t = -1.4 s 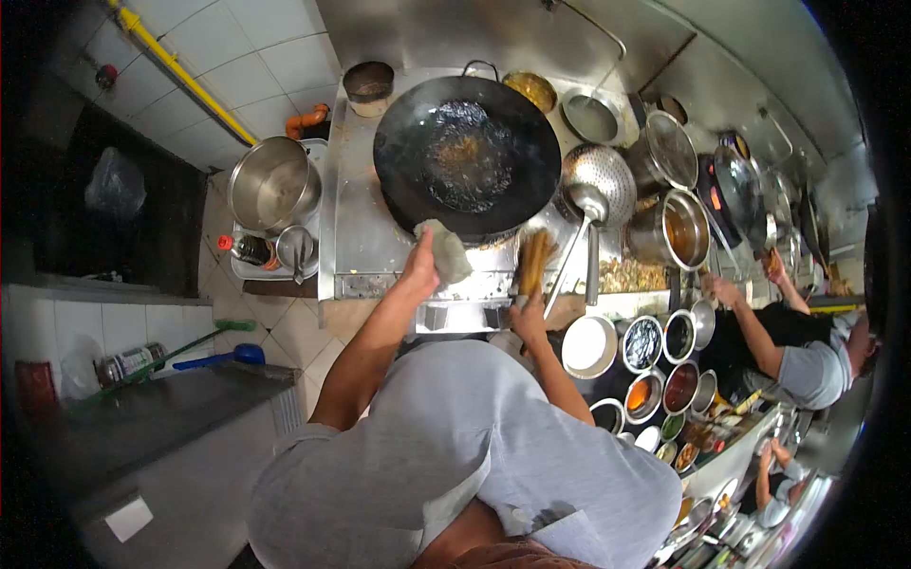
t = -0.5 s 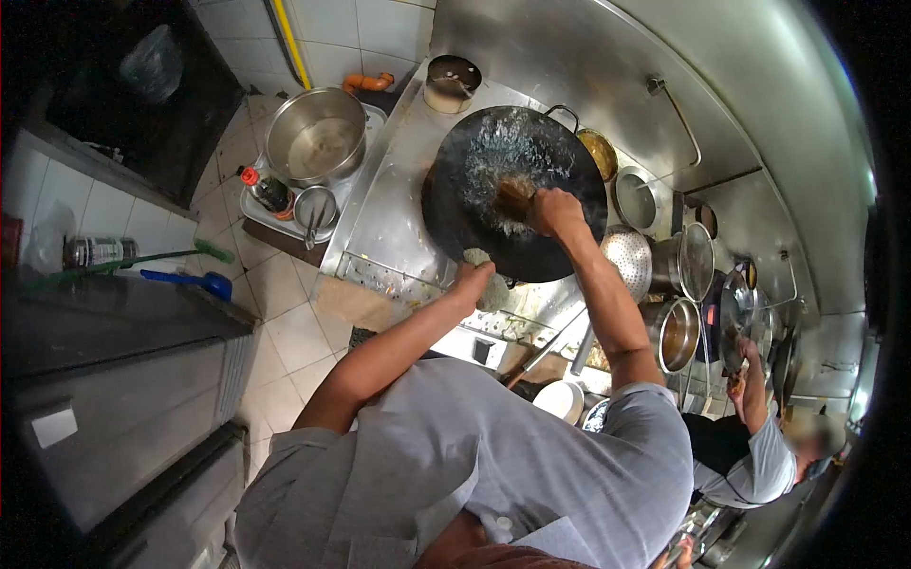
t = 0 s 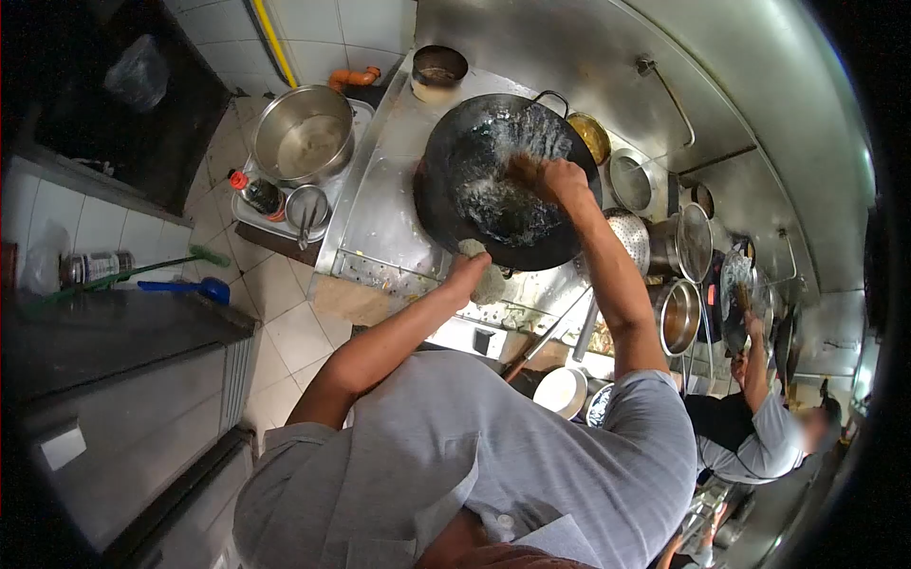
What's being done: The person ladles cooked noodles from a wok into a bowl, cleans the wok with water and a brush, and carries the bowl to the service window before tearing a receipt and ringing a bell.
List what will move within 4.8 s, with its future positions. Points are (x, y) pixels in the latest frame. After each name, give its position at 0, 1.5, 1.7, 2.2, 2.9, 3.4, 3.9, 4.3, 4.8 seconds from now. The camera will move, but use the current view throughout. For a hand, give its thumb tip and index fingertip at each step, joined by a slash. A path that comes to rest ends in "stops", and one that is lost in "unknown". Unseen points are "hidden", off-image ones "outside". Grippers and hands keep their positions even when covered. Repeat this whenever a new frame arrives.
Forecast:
bamboo wok brush: (531, 172) (527, 189) (523, 173) (494, 182) (506, 213) (514, 182) (488, 163) (520, 153) (535, 152)
right hand: (547, 175)/(549, 175) (544, 191)/(552, 182) (538, 185)/(550, 178) (517, 200)/(527, 193) (529, 211)/(542, 207) (527, 198)/(534, 194) (508, 189)/(518, 184) (527, 183)/(538, 182) (531, 176)/(547, 176)

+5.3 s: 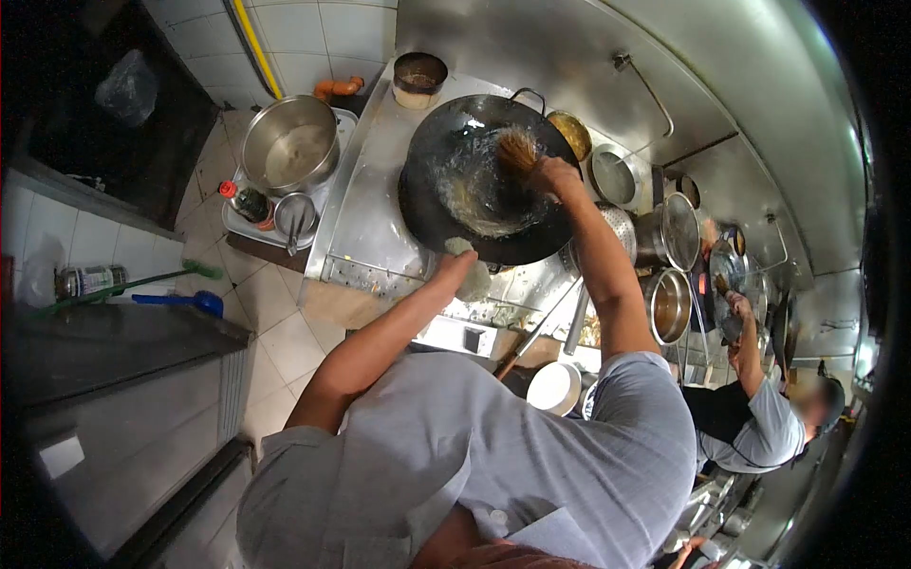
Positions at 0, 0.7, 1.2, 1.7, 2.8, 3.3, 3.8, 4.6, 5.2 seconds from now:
large black wok: (491, 179) (491, 178) (492, 179) (482, 185) (537, 198) (502, 200) (482, 193) (494, 181) (494, 181)
bamboo wok brush: (522, 158) (505, 170) (525, 230) (481, 211) (531, 206) (568, 271) (519, 310) stops
grey-green cloth: (471, 269) (468, 267) (469, 269) (439, 260) (470, 279) (428, 265) (430, 272) (402, 310) (380, 324)
long metal ladle with wooden handle: (558, 304) (558, 304) (558, 304) (558, 304) (558, 304) (558, 304) (558, 304) (633, 224) (648, 229)
left hand: (475, 250)/(470, 255) (467, 250)/(462, 250) (470, 250)/(464, 251) (444, 244)/(445, 241) (486, 281)/(464, 248) (443, 258)/(411, 237) (435, 252)/(414, 246) (406, 297)/(408, 283) (381, 308)/(382, 295)
right hand: (532, 178)/(545, 171) (522, 179)/(534, 177) (550, 250)/(550, 247) (500, 239)/(504, 215) (515, 250)/(544, 235) (550, 313)/(579, 293) (517, 351)/(526, 356) (618, 254)/(611, 262) (661, 262)/(663, 271)

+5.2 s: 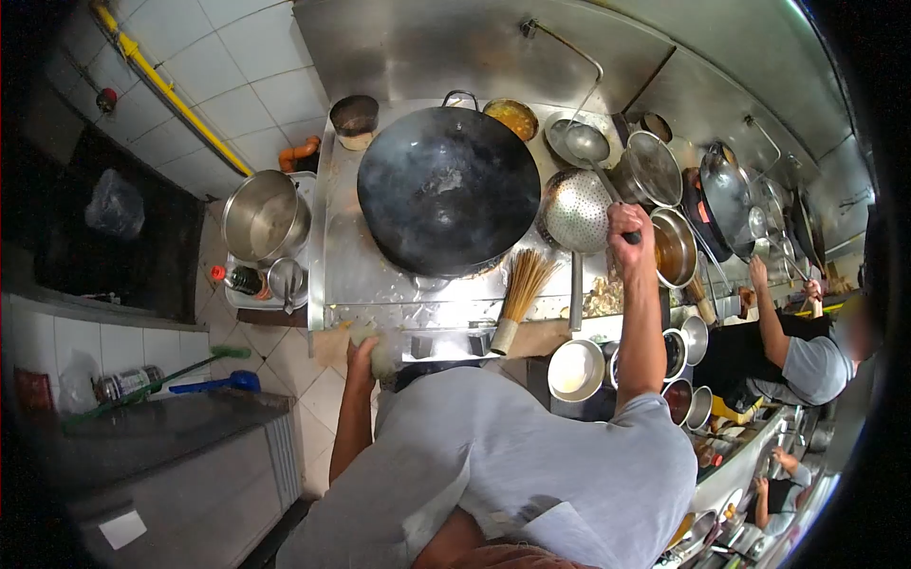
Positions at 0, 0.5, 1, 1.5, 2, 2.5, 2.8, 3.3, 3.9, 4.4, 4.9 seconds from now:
bamboo wok brush: (520, 299) (520, 299) (520, 299) (519, 295) (508, 198) (467, 187) (444, 189) (477, 195) (451, 157) (448, 161) (425, 200)
grey-green cloth: (377, 353) (385, 334) (372, 347) (387, 333) (444, 275) stops
long metal ladle with wooden handle: (604, 178) (536, 246) (575, 258) (556, 286) stops
left hand: (373, 338)/(373, 326) (389, 319)/(390, 309) (372, 333)/(371, 322) (385, 310)/(392, 309) (434, 255)/(434, 261) (443, 262)/(435, 262) (445, 264)/(438, 264) (442, 264)/(434, 265) (444, 262)/(433, 266) (446, 263)/(441, 265) (444, 261)/(430, 268)
right hand: (628, 205)/(633, 214) (576, 327)/(567, 324) (537, 352)/(544, 347) (494, 340)/(522, 320) (512, 265)/(523, 223) (462, 185)/(476, 177) (449, 193)/(464, 188) (476, 203)/(481, 186) (456, 180)/(465, 171) (462, 185)/(467, 175) (442, 222)/(449, 213)

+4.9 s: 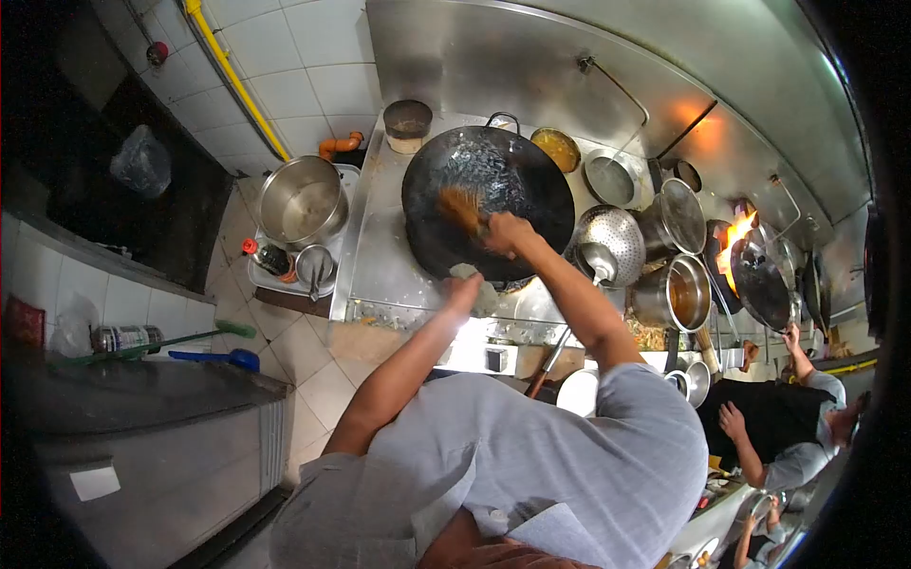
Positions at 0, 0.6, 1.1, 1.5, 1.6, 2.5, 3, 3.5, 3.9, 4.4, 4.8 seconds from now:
large black wok: (487, 202) (477, 212) (488, 211) (532, 222) (525, 220) (493, 211) stops
bamboo wok brush: (465, 213) (475, 245) (551, 264) (496, 220) (472, 251) (532, 326) stops
grey-green cloth: (477, 289) (442, 288) (426, 273) (467, 301) (458, 297) (468, 292) (459, 297) (392, 341) stops
left hand: (477, 274)/(460, 280) (444, 272)/(434, 268) (433, 270)/(410, 251) (470, 301)/(453, 273) (465, 297)/(442, 270) (470, 276)/(450, 272) (453, 274)/(434, 281) (389, 334)/(367, 322) (389, 336)/(368, 329) (363, 351)/(349, 350) (344, 366)/(327, 368)
right hand: (485, 235)/(491, 229) (502, 272)/(503, 248) (549, 309)/(565, 294) (486, 290)/(523, 253) (489, 328)/(508, 283) (526, 410)/(518, 416) (543, 374)/(533, 373) (536, 377)/(526, 378) stops

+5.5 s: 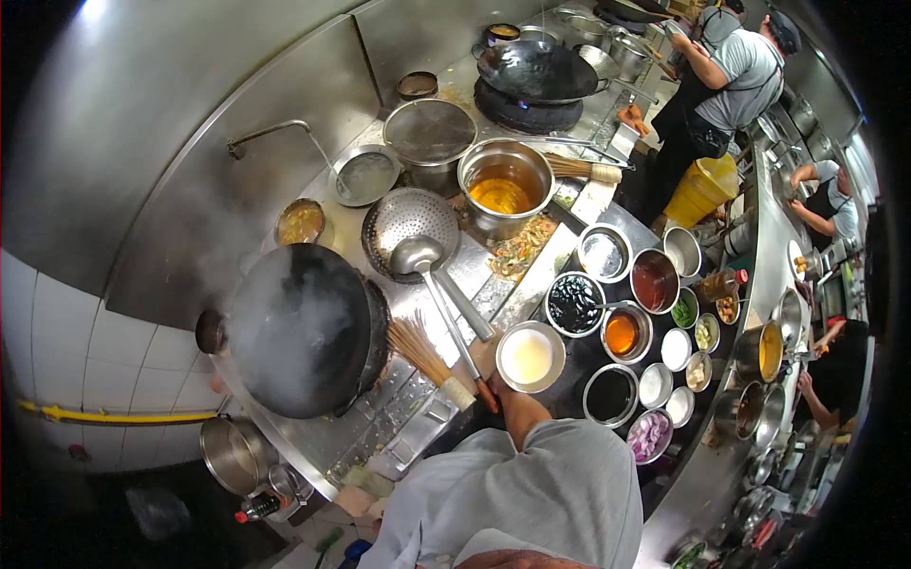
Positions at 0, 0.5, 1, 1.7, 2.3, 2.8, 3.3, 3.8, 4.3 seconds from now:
long metal ladle with wooden handle: (441, 307) (441, 307) (441, 307) (441, 307) (441, 307) (441, 307) (441, 307) (443, 300) (365, 203)
left hand: (360, 477)/(358, 486) (358, 472)/(356, 482) (357, 470)/(355, 479) (354, 469)/(353, 478) (353, 467)/(353, 476) (374, 503)/(378, 509) (353, 514)/(341, 516) (352, 418)/(335, 408) (355, 404)/(343, 398)
right hand: (486, 369)/(482, 380) (483, 369)/(479, 380) (484, 372)/(481, 383) (487, 372)/(483, 383) (487, 371)/(482, 383) (492, 368)/(489, 381) (489, 369)/(486, 381) (470, 397)/(479, 393) (392, 313)/(394, 314)

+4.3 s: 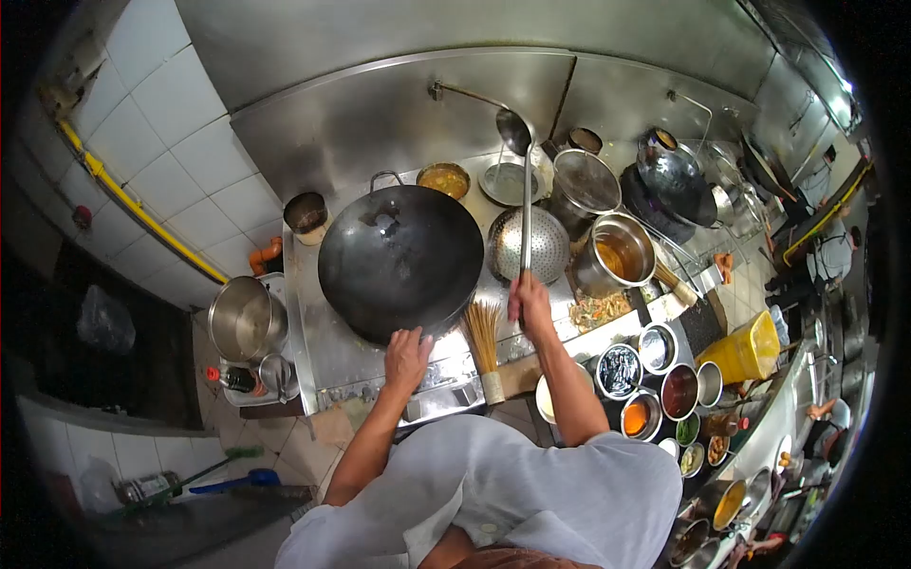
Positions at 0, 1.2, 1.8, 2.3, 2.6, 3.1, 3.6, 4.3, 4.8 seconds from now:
long metal ladle with wooden handle: (527, 199) (517, 337) (521, 334) (521, 334) (521, 334) hidden hidden hidden hidden
left hand: (429, 338)/(420, 328) (416, 354)/(409, 331) (441, 477)/(448, 465) (400, 507)/(394, 495) (410, 544)/(405, 532) outside outside outside outside
right hand: (516, 284)/(516, 287) (504, 432)/(511, 433) (438, 546)/(434, 547) outside outside outside outside outside outside

